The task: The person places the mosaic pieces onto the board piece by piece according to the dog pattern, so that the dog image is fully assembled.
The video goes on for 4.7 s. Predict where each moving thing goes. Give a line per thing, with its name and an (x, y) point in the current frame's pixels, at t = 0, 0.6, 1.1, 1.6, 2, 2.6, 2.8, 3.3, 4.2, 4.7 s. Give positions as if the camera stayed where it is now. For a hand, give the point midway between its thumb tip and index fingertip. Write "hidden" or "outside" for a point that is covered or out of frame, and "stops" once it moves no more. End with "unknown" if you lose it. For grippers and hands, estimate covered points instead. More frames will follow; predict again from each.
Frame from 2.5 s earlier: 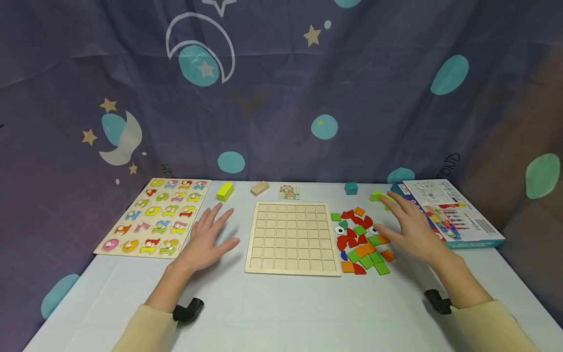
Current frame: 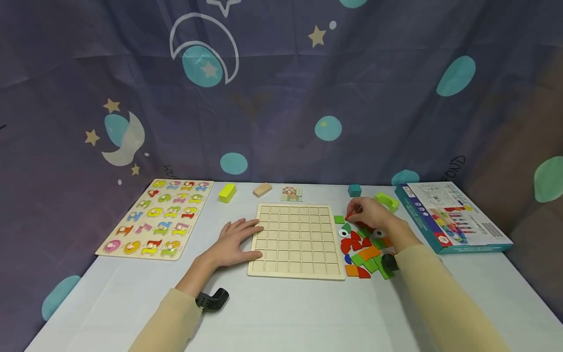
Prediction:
red quarter-circle tile: (349, 216) (336, 210) (312, 207) (297, 207) (284, 205) (274, 209) stops
right hand: (355, 216) (343, 207) (320, 204) (305, 205) (293, 204) (282, 208) (281, 208) (282, 210) (323, 206) (342, 211)

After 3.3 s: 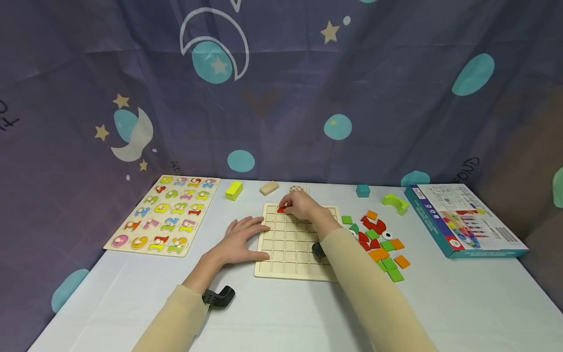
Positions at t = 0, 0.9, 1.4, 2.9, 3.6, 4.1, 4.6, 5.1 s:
orange square tile: (372, 215) (372, 215) (372, 215) (372, 215) (372, 215) (371, 215) (371, 215) (359, 208)
right hand: (289, 209) (331, 206) (350, 212) (378, 212) (381, 213) (380, 216) (380, 215) (367, 206)

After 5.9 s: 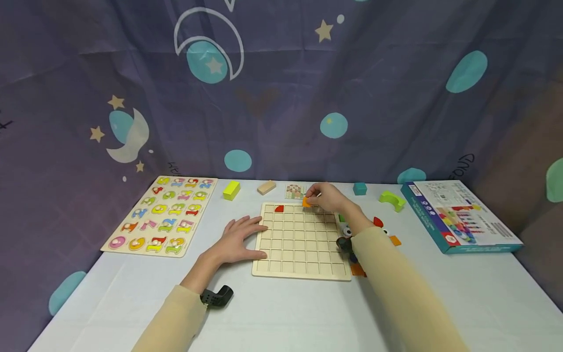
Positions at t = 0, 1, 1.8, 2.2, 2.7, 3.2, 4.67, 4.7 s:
orange square tile: (306, 203) (288, 208) stops
right hand: (315, 201) (296, 206) (303, 202) (322, 203) (349, 204) (366, 214) stops

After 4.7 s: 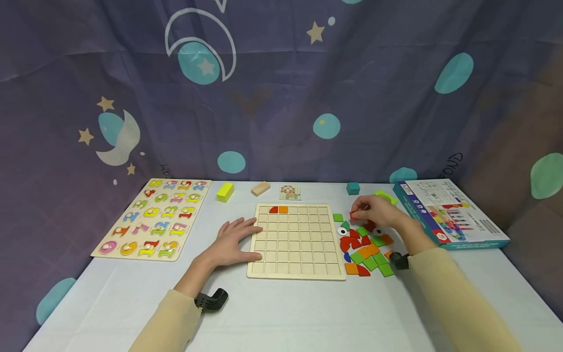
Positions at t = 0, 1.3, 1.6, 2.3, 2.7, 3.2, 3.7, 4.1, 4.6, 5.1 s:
red quarter-circle tile: (354, 213) (296, 207) (293, 208) stops
right hand: (360, 216) (303, 205) (300, 206) (299, 208) (307, 204) (326, 206) (354, 214) (361, 221) (359, 233) (359, 235)

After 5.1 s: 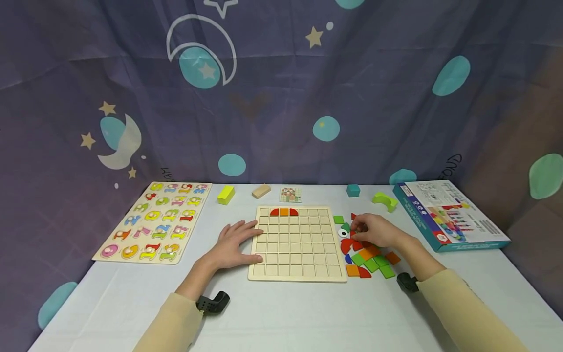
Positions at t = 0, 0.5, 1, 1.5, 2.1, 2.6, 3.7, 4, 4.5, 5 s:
red quarter-circle tile: (355, 235) (353, 234) (344, 228) (337, 226) (330, 218) (316, 212) (274, 213) (267, 216) (263, 219) (262, 219)
right hand: (359, 236) (358, 231) (349, 223) (341, 221) (335, 220) (322, 212) (281, 214) (273, 215) (269, 218) (268, 220)

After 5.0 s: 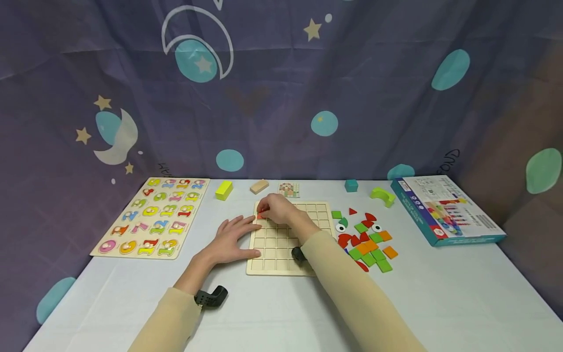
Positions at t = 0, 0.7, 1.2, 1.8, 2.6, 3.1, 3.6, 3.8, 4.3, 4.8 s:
green square tile: (336, 214) (336, 214) (336, 214) (336, 214) (336, 214) (336, 215) (335, 212) (328, 208) (292, 211) (268, 218)
right hand: (266, 215) (268, 213) (286, 207) (329, 206) (343, 213) (343, 216) (343, 209) (336, 205) (299, 209) (275, 215)

